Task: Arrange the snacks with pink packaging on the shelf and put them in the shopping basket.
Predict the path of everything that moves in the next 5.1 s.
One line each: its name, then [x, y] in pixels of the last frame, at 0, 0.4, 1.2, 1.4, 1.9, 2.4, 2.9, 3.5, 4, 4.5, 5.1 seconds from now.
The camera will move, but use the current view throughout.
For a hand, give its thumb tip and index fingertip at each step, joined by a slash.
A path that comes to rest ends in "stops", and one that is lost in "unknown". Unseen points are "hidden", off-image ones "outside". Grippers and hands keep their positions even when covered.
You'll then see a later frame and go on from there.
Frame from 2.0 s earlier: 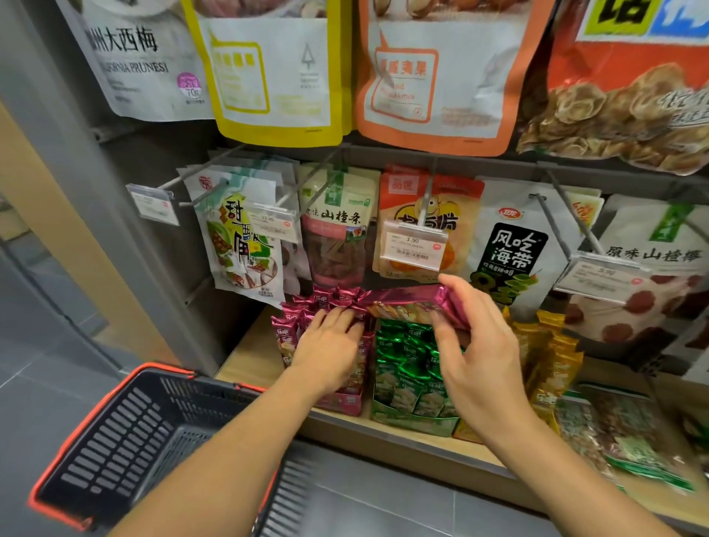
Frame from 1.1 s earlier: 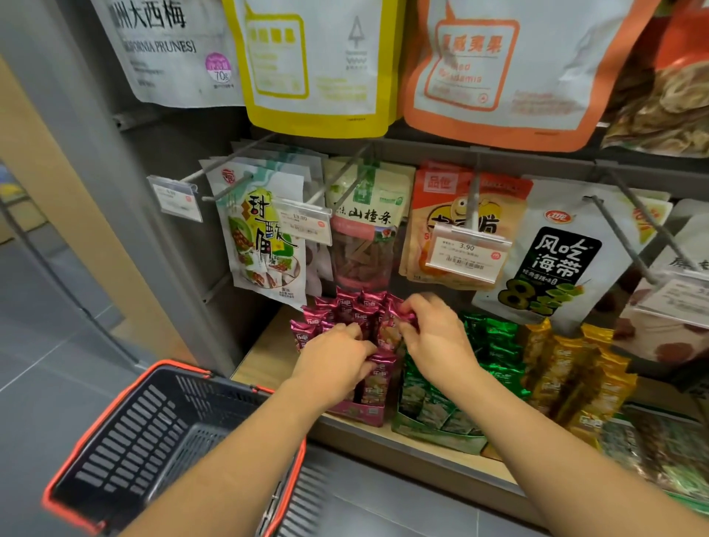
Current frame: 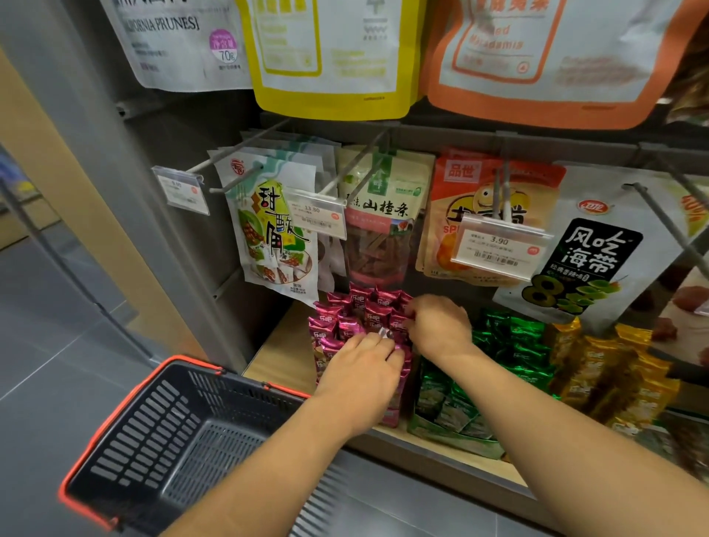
long pink snack packet: [407, 306] [417, 318] outside [475, 529] outside [460, 529] [416, 463] [412, 480] [498, 398] [484, 388] [441, 455]
left hand: [384, 373]/[401, 336] [378, 385]/[400, 332] [454, 402]/[473, 451] [440, 393]/[453, 409] [424, 396]/[431, 395] [384, 352]/[391, 351] [357, 323]/[356, 331] [453, 411]/[438, 392] [483, 470]/[453, 430] [440, 462]/[424, 377] [383, 352]/[403, 392]
right hand: [410, 316]/[410, 311] [442, 329]/[440, 320] [459, 411]/[461, 373] [461, 412]/[407, 402] [423, 451]/[421, 466] [407, 459]/[393, 441] [408, 442]/[386, 436] [450, 398]/[419, 389] [584, 327]/[544, 361] [585, 358]/[587, 320] [426, 492]/[420, 430]

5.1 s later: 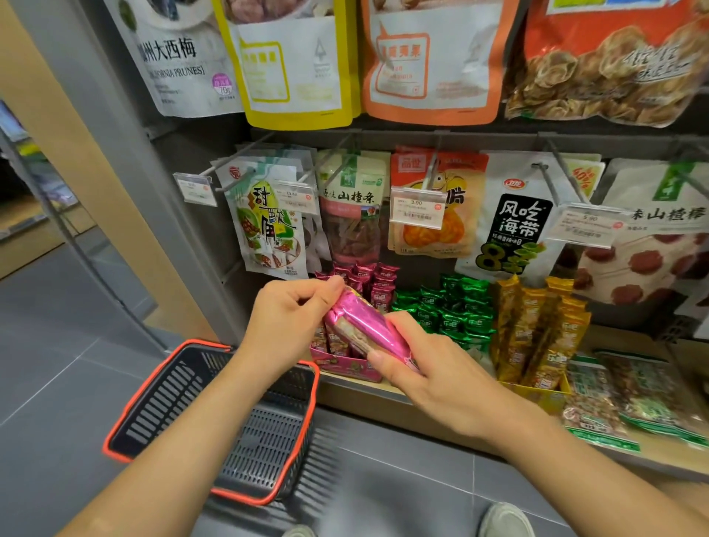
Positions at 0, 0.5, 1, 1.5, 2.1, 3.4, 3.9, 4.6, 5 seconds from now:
long pink snack packet: [382, 341] [400, 378] [382, 353] [398, 327] [437, 326] [360, 312] [361, 321] [373, 329] [372, 336]
long pink snack packet: hidden hidden hidden hidden hidden [385, 271] [385, 271] [380, 280] [394, 257]
left hand: [340, 276]/[355, 302] [336, 274]/[331, 327] [348, 311]/[370, 322] [314, 351]/[324, 327] [391, 403]/[396, 376] [355, 313]/[363, 295] [343, 316]/[367, 297] [353, 323]/[370, 318] [362, 318]/[380, 297]
right hand: [369, 356]/[370, 330] [376, 357]/[370, 367] [374, 391]/[381, 332] [442, 315]/[443, 303] [453, 282]/[465, 257] [415, 277]/[409, 275] [391, 270]/[395, 252] [386, 275]/[381, 274] [416, 267]/[411, 258]

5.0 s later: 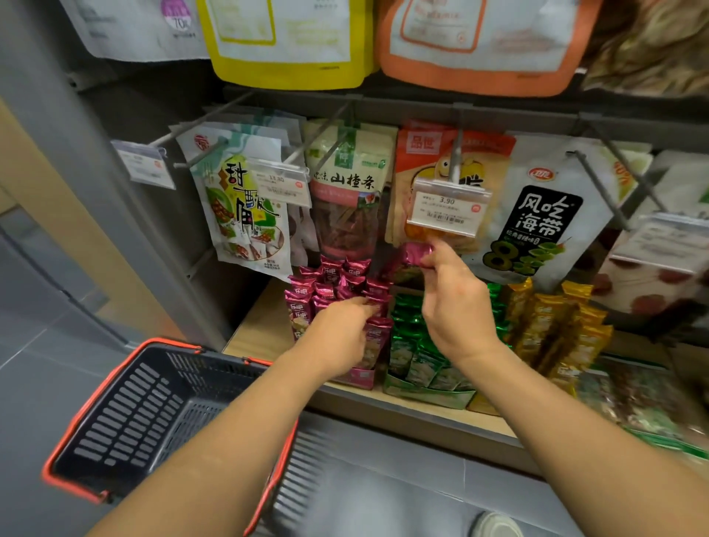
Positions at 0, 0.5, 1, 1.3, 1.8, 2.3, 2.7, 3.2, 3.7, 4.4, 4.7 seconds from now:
long pink snack packet: [405, 264] [449, 381] [444, 414] [442, 416] [436, 402] [393, 382] [381, 366] [350, 356] [355, 346] [415, 411] [470, 375]
left hand: [358, 328]/[378, 302] [440, 382]/[463, 322] [413, 352]/[400, 296] [369, 306]/[384, 302] [350, 304]/[369, 304] [314, 279]/[325, 297] [299, 267]/[307, 268] [267, 255]/[286, 267] [320, 268]/[326, 268] [447, 382]/[429, 357] [472, 401]/[448, 371]
right hand: [428, 273]/[422, 262] [496, 305]/[489, 297] [427, 341]/[401, 372] [422, 343]/[409, 385] [418, 364]/[415, 376] [378, 412]/[400, 364] [381, 412]/[388, 356] [387, 404]/[378, 380] [378, 404]/[382, 384] [408, 348]/[422, 316] [481, 299]/[493, 288]

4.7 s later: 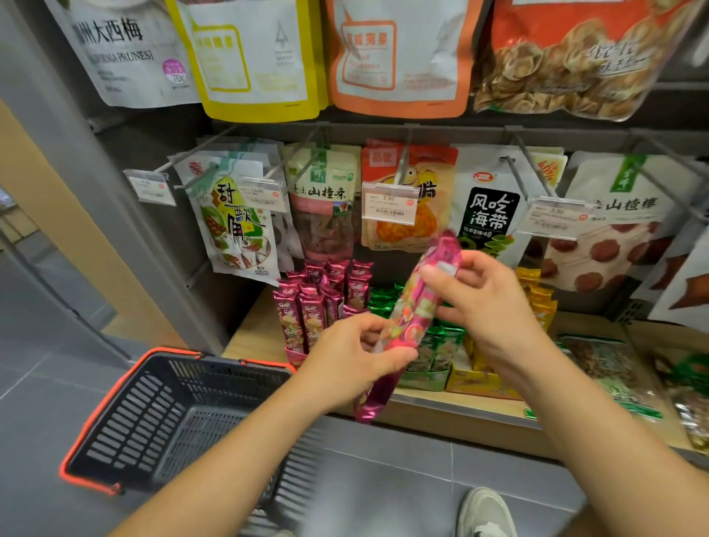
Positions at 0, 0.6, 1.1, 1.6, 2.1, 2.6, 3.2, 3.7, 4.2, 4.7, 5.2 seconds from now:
long pink snack packet: [408, 324] [427, 314] [419, 326] [414, 315] [426, 328] [411, 339] [377, 336] [388, 362] [386, 334] [366, 328] [352, 319]
left hand: [420, 354]/[405, 336] [357, 365]/[360, 330] [329, 309]/[331, 301] [337, 331]/[346, 320] [381, 384]/[381, 353] [395, 379]/[388, 360] [350, 361]/[367, 343] [355, 332]/[366, 294] [350, 305]/[358, 291] [346, 305]/[355, 292] [340, 307]/[344, 282]
right hand: [420, 272]/[431, 264] [482, 260]/[477, 268] [466, 326]/[478, 320] [465, 280]/[469, 276] [466, 262]/[436, 279] [436, 276]/[417, 284] [381, 326]/[377, 290] [409, 300]/[403, 305] [394, 320]/[392, 300] [386, 339]/[374, 312] [364, 309]/[355, 295]

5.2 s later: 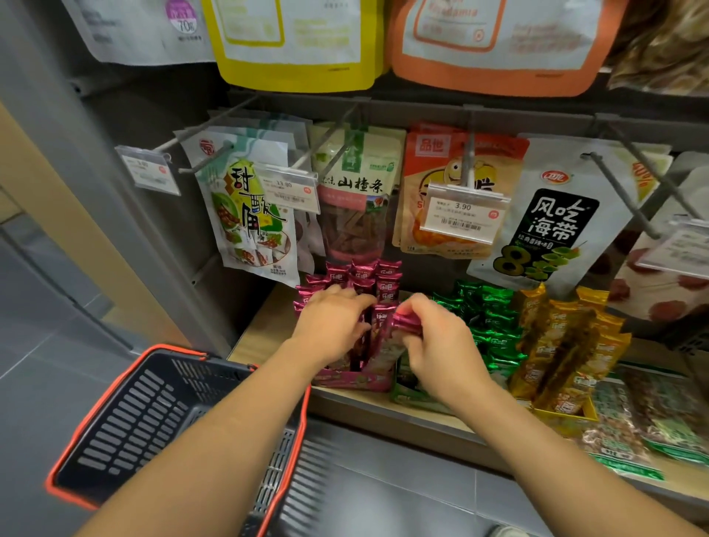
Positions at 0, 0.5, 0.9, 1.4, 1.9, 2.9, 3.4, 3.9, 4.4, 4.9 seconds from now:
long pink snack packet: [388, 345] [494, 263] [466, 257] [400, 282] [387, 286] hidden hidden hidden hidden hidden
long pink snack packet: hidden hidden hidden hidden hidden [343, 328] [357, 377] [373, 428] [341, 397] [309, 397]
left hand: [368, 321]/[373, 291] [395, 281]/[407, 259] [398, 303]/[389, 294] [381, 341]/[392, 303] [383, 335]/[396, 295] [342, 299]/[352, 279] [272, 241]/[289, 259] [259, 270]/[290, 278] [276, 276]/[299, 300] [262, 274]/[267, 276]
right hand: [402, 333]/[392, 316] [537, 235]/[542, 226] [500, 244]/[506, 225] [398, 277]/[400, 266] [390, 278]/[381, 259] [378, 317]/[382, 289] [306, 382]/[308, 375] [346, 424]/[317, 396] [321, 453]/[323, 385] [334, 432]/[313, 418]

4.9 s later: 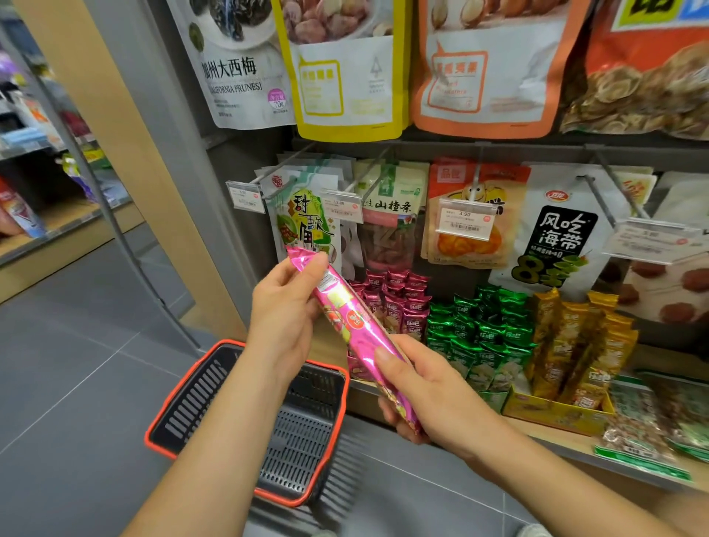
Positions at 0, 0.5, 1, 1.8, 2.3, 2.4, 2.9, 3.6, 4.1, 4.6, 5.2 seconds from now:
long pink snack packet: [357, 334] [384, 349] [443, 318] [437, 393] [453, 432] [450, 435] [469, 446] [411, 357] [411, 362] [383, 334] [420, 334]
left hand: [327, 257]/[329, 260] [412, 325]/[410, 320] [392, 379]/[395, 345] [389, 340]/[411, 321] [387, 328]/[405, 313] [379, 323]/[396, 314] [368, 325]/[374, 333] [377, 317]/[376, 282] [365, 307]/[370, 305] [279, 292]/[283, 288] [393, 364]/[387, 345]
right hand: [374, 346]/[360, 345] [407, 306]/[387, 299] [476, 285]/[486, 269] [373, 384]/[372, 319] [377, 362]/[387, 350] [372, 362]/[383, 353] [375, 379]/[382, 374] [376, 366]/[401, 334] [383, 381]/[389, 311] [441, 353]/[417, 314] [449, 307]/[449, 280]

